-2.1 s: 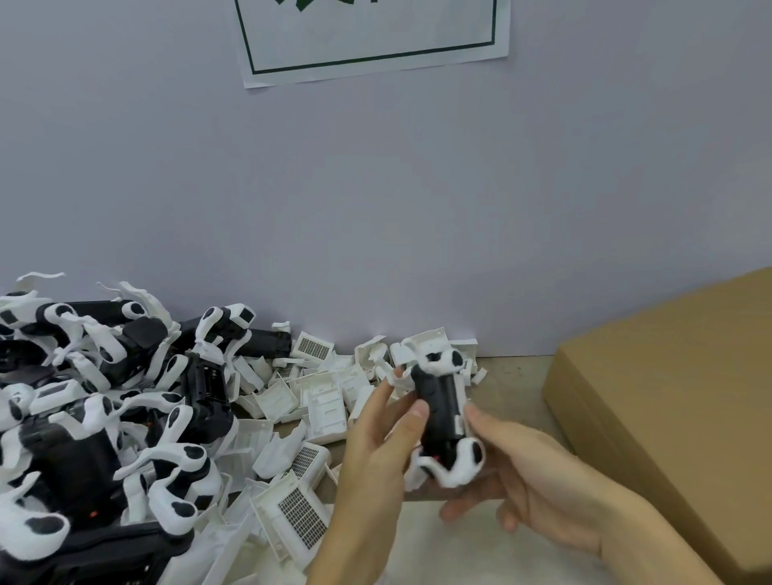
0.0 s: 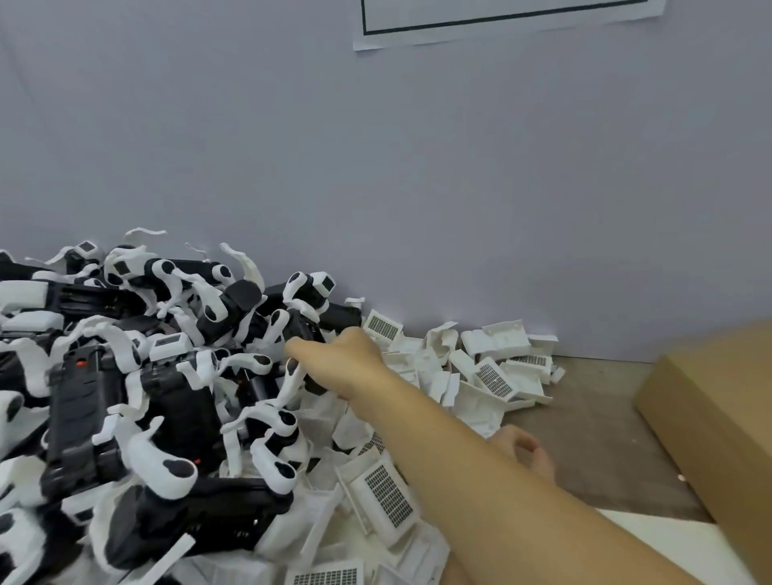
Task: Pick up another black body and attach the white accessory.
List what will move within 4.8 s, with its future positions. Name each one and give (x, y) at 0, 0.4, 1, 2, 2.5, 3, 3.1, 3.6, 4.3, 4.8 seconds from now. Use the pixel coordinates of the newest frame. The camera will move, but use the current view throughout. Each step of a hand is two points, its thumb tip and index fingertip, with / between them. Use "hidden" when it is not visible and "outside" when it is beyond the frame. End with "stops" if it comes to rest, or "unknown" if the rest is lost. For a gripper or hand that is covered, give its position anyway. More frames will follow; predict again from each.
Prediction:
black and white robot dog body: hidden hidden (562, 430) (548, 420) (600, 442) (555, 420) (513, 407) (493, 404) (516, 411) (516, 409)

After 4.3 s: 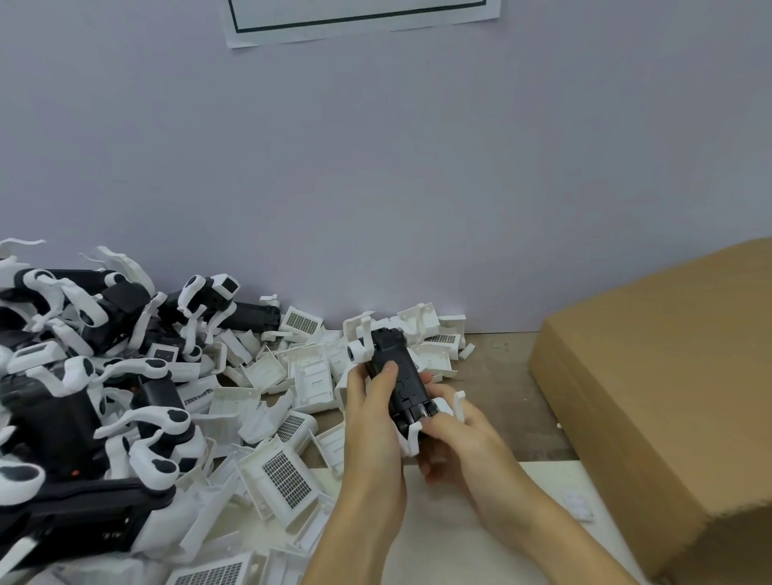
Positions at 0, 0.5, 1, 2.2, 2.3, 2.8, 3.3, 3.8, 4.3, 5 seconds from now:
black and white robot dog body: (401, 380) (402, 378) (401, 380) (363, 374) (365, 379) (427, 397) (428, 385) (424, 395) (439, 385) (439, 390)
white vented cover: hidden hidden hidden (448, 421) (458, 410) (474, 387) (445, 389) (427, 393) (437, 388) (438, 389)
left hand: (398, 365)/(407, 359) (398, 365)/(406, 358) (396, 367)/(405, 360) (366, 352)/(380, 355) (376, 351)/(384, 356) (429, 385)/(439, 394) (423, 364)/(445, 380) (421, 362)/(445, 364) (437, 363)/(448, 362) (430, 377)/(451, 376)
right hand: (421, 428)/(396, 398) (407, 410)/(399, 392) (420, 429)/(395, 396) (456, 406)/(467, 388) (469, 405)/(471, 382) (481, 382)/(476, 369) (420, 395)/(426, 374) (435, 371)/(413, 383) (450, 366)/(424, 364) (450, 371)/(418, 378)

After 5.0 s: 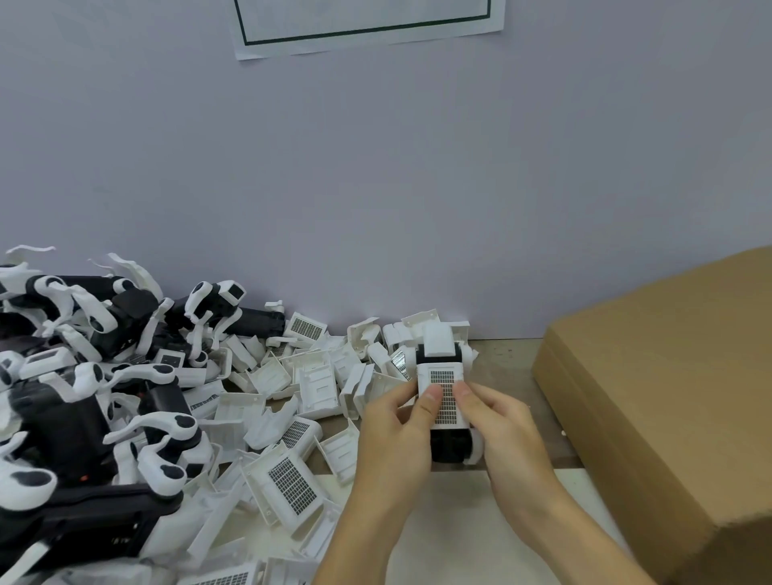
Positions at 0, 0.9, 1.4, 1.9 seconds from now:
black and white robot dog body: (444, 397) (417, 373) (450, 388) (440, 390)
white vented cover: (443, 396) (421, 369) (433, 373) (445, 376)
left hand: (435, 384)/(456, 383) (390, 355)/(433, 360) (365, 355)/(375, 337) (368, 358)/(380, 364)
right hand: (454, 378)/(423, 385) (413, 410)/(424, 374) (489, 374)/(456, 400) (479, 402)/(448, 373)

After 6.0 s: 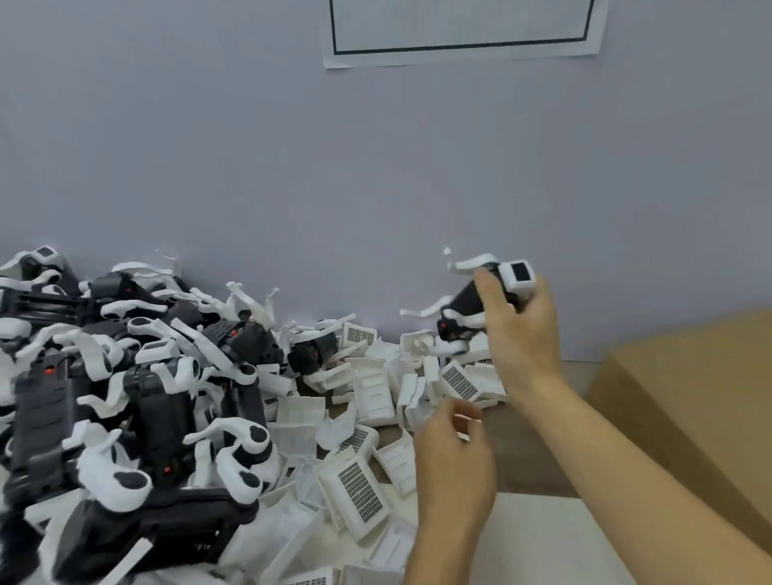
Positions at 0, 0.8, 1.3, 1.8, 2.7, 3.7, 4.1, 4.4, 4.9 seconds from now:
black and white robot dog body: hidden (545, 440) (487, 393) (475, 385) (497, 408) (501, 450) (504, 430) (500, 430) (500, 420)

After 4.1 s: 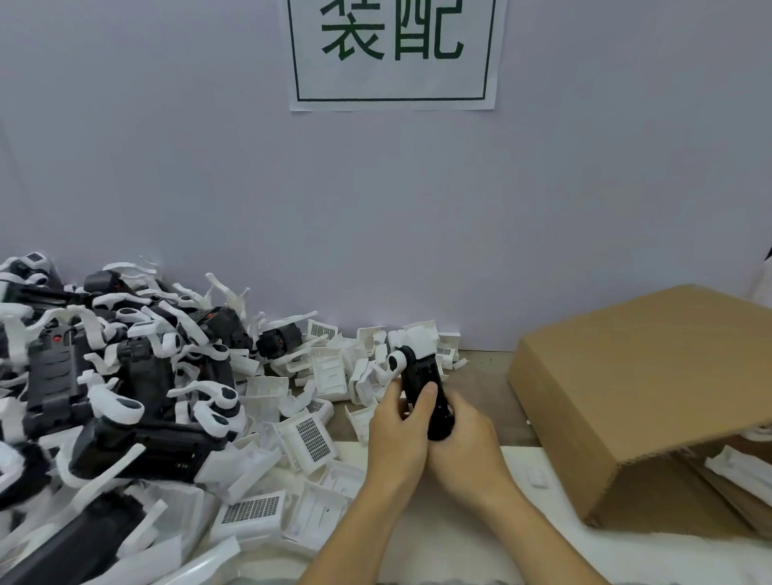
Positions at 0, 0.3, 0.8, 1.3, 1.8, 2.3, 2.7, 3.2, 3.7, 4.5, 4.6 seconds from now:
black and white robot dog body: (425, 386) (422, 387) (422, 379) (459, 390) (433, 376) (390, 387) (403, 380) stops
left hand: (431, 383)/(435, 376) (428, 385)/(432, 377) (428, 383)/(431, 369) (438, 412)/(453, 386) (423, 382)/(432, 377) (402, 367)/(398, 378) (387, 374)/(408, 364) (388, 377)/(408, 369) (388, 376)/(408, 367) stops
right hand: (411, 425)/(409, 404) (410, 427)/(404, 405) (411, 424)/(406, 390) (440, 373)/(454, 364) (451, 362)/(444, 354) (436, 402)/(413, 401) (411, 397)/(397, 392) (410, 417)/(395, 401) (410, 420)/(395, 395) (411, 421)/(395, 385) (408, 418)/(395, 384)

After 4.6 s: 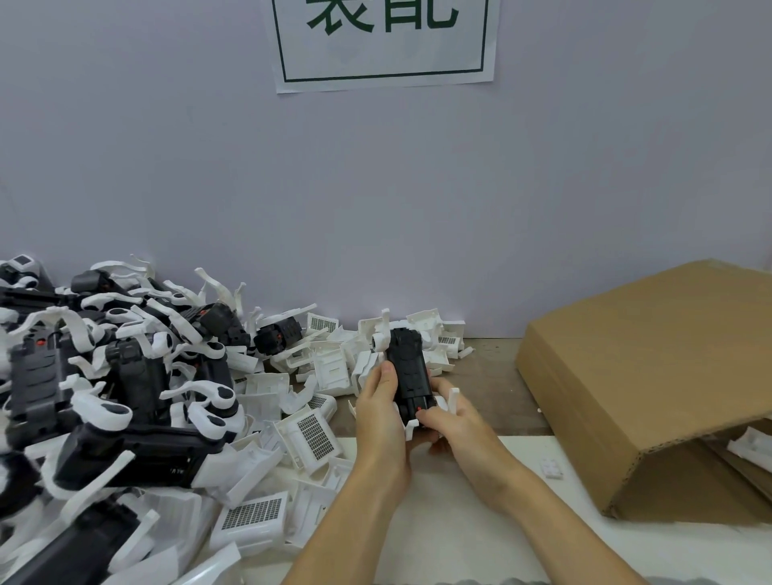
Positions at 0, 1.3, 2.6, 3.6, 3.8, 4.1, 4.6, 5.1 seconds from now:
black and white robot dog body: (409, 373) (415, 374) (413, 369) (420, 376) (424, 377) (420, 375) (414, 358) (503, 338)
white vented cover: hidden (471, 389) (416, 372) (420, 375) (424, 375) (421, 374) (417, 353) hidden
left hand: (388, 363)/(415, 360) (420, 354)/(429, 372) (410, 361)/(421, 358) (414, 351)/(434, 370) (426, 372)/(440, 370) (425, 369)/(434, 363) (401, 348)/(412, 353) (387, 374)/(406, 362)
right hand: (414, 411)/(399, 376) (472, 389)/(475, 393) (403, 392)/(417, 361) (431, 363)/(409, 380) (438, 365)/(418, 378) (440, 363)/(417, 382) (402, 389)/(411, 355) (506, 337)/(483, 344)

